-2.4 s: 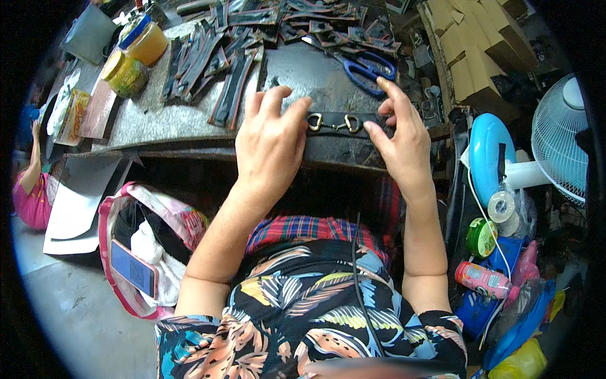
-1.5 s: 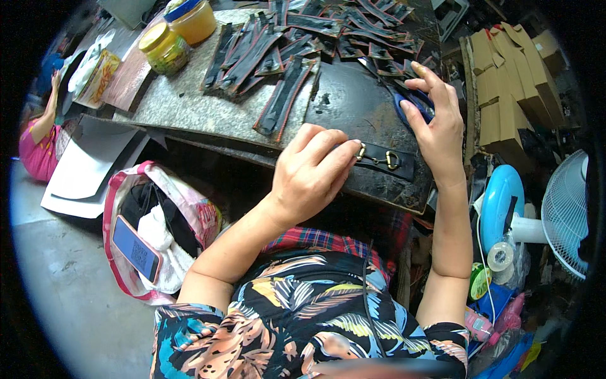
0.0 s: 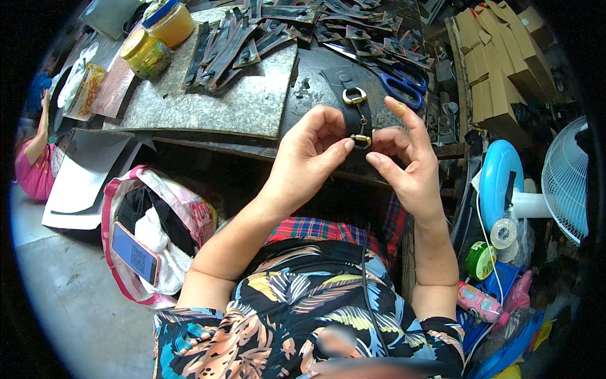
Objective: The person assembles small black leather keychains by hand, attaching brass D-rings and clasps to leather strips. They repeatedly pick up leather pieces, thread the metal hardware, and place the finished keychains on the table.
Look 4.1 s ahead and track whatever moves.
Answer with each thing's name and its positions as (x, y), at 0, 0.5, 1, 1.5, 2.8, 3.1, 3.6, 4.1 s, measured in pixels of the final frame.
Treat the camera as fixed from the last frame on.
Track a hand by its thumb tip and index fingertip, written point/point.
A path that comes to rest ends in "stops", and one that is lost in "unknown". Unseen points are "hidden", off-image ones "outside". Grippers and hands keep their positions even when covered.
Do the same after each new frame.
black leather strap with brass horsebit: (357, 117) (360, 124) (342, 114) (332, 99) (364, 108) (366, 108) (383, 109) (382, 117)
left hand: (351, 144)/(347, 126) (348, 142)/(347, 126) (314, 112)/(321, 102) (309, 92)/(310, 78) (320, 88)/(329, 77) (342, 101)/(346, 89) (363, 112)/(383, 90) (384, 137)/(400, 96)
right hand: (370, 156)/(385, 100) (381, 141)/(403, 84) (397, 112)/(406, 67) (388, 90)/(395, 56) (405, 104)/(418, 76) (407, 105)/(419, 75) (416, 115)/(426, 75) (407, 130)/(419, 82)

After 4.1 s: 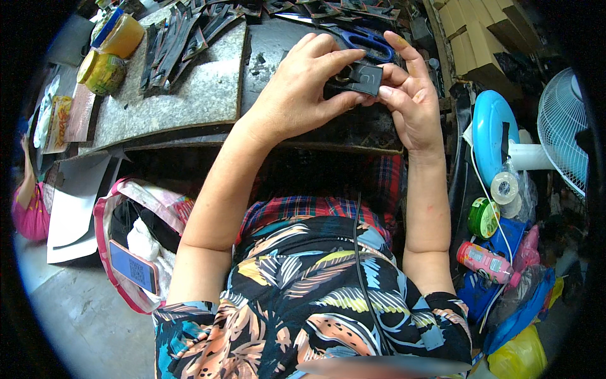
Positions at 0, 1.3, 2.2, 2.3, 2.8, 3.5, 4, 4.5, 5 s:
black leather strap with brass horsebit: (348, 77) (329, 54) (313, 59) stops
left hand: (355, 99)/(365, 52) (342, 76)/(345, 35) (326, 100)/(314, 67) (328, 100)/(314, 66) (332, 101)/(317, 67) (335, 104)/(320, 68) (331, 101)/(315, 68) stops
right hand: (379, 87)/(385, 35) (421, 71)/(427, 47) outside outside outside outside outside outside outside

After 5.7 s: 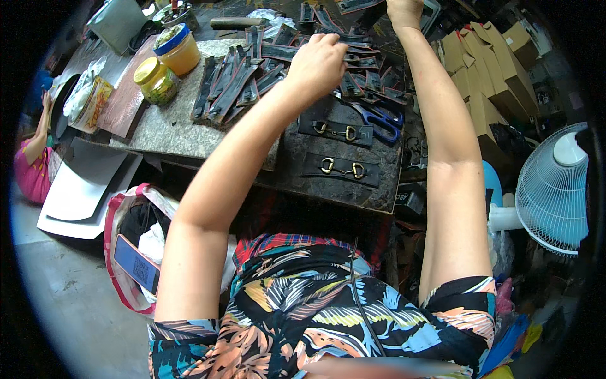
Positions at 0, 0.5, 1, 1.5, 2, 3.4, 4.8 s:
black leather strap with brass horsebit: hidden hidden (299, 84) (285, 115) (272, 119) (230, 124) (224, 126)
black leather strap with brass horsebit: (361, 4) (350, 33) (326, 99) (306, 117) (294, 126) (266, 122) (261, 120)
left hand: (346, 65)/(345, 46) (359, 60)/(351, 38) (315, 78)/(325, 78) (291, 114)/(303, 88) (283, 114)/(280, 96) (222, 110)/(211, 83) (254, 149)/(262, 126)
right hand: outside (440, 1)/outside (305, 142)/(292, 120) (321, 131)/(330, 85) (301, 134)/(319, 73) (272, 125)/(283, 60) (364, 49)/(340, 16)

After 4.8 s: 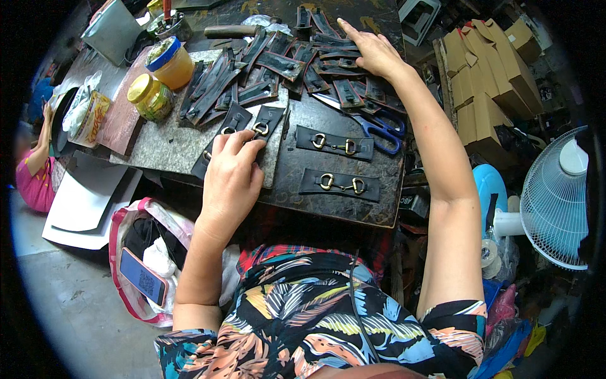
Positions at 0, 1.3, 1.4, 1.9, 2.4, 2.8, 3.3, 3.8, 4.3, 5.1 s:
black leather strap with brass horsebit: hidden (333, 126) (333, 127) (345, 177) (288, 149) (278, 147) stops
black leather strap with brass horsebit: hidden hidden hidden hidden hidden (329, 31) (329, 28) (338, 50) (316, 130) (357, 219)
left hand: (251, 165)/(259, 141) (321, 137)/(324, 116) (321, 140)/(323, 120) (311, 186)/(318, 163) (269, 170)/(265, 151) (277, 170)/(278, 154) (284, 166)/(285, 152) (286, 167)/(287, 152) (300, 160)/(267, 113) (317, 221)/(331, 204)
right hand: (363, 53)/(338, 19) (374, 93)/(350, 69) (368, 108)/(349, 75) (374, 169)/(371, 118) (314, 128)/(300, 83) (311, 104)/(300, 63) (339, 35)/(335, 9) (363, 46)/(345, 14) (338, 108)/(302, 66) (388, 210)/(377, 165)

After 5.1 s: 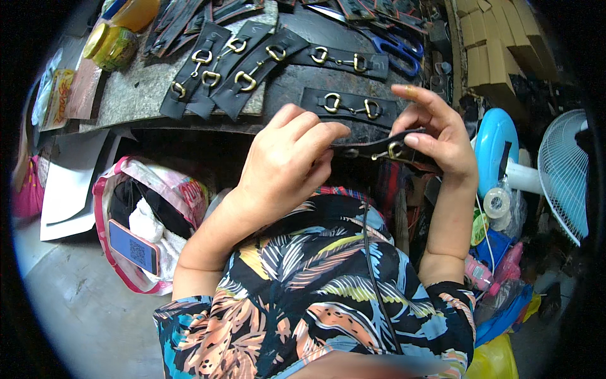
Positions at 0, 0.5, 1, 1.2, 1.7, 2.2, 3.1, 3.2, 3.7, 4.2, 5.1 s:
black leather strap with brass horsebit: (373, 151) (362, 140) (359, 133) (356, 137) stops
black strap harness with cables: hidden hidden hidden hidden hidden hidden (322, 157) (325, 159) (324, 178) (321, 174) (271, 182)
left hand: (321, 153)/(339, 131) (318, 126)/(331, 102) (315, 118)/(321, 97) (313, 120)/(322, 96) (307, 122)/(314, 107) (260, 160)/(259, 149) (292, 150)/(296, 138) (294, 151)/(296, 137) (284, 148)/(292, 139) (283, 146)/(287, 135) (237, 158)/(243, 152)
right hand: (409, 141)/(394, 85) (393, 131)/(395, 95) (399, 121)/(400, 89) (395, 129)/(404, 95) (419, 122)/(422, 113) (364, 127)/(360, 122) (368, 157)/(366, 143) (364, 164)/(367, 148) (364, 182)/(373, 161) (357, 179)/(367, 161) (312, 181)/(315, 161)

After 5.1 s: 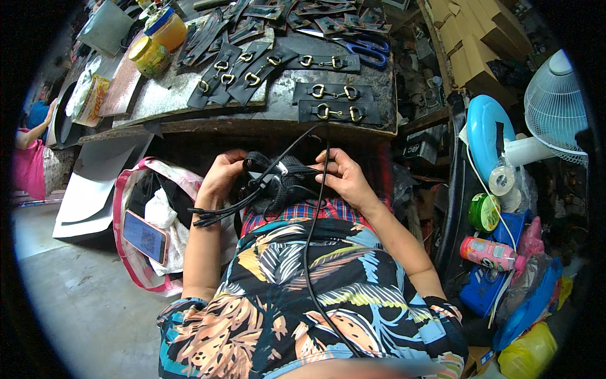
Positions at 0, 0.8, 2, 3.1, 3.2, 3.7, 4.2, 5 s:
black strap harness with cables: (278, 180) (266, 190) (268, 183) (266, 177) stops
left hand: (249, 165)/(254, 161) (230, 181)/(235, 177) (233, 164)/(246, 170) (293, 96)/(294, 83) (297, 96)/(297, 81) (296, 95)/(292, 80) (279, 71)/(279, 58) (310, 85)/(312, 65)
right hand: (316, 178)/(317, 160) (314, 177)/(309, 151) (319, 176)/(320, 154) (381, 87)/(388, 68) (382, 93)/(389, 71) (375, 86)/(376, 65) (367, 84)/(370, 54) (378, 76)/(375, 52)

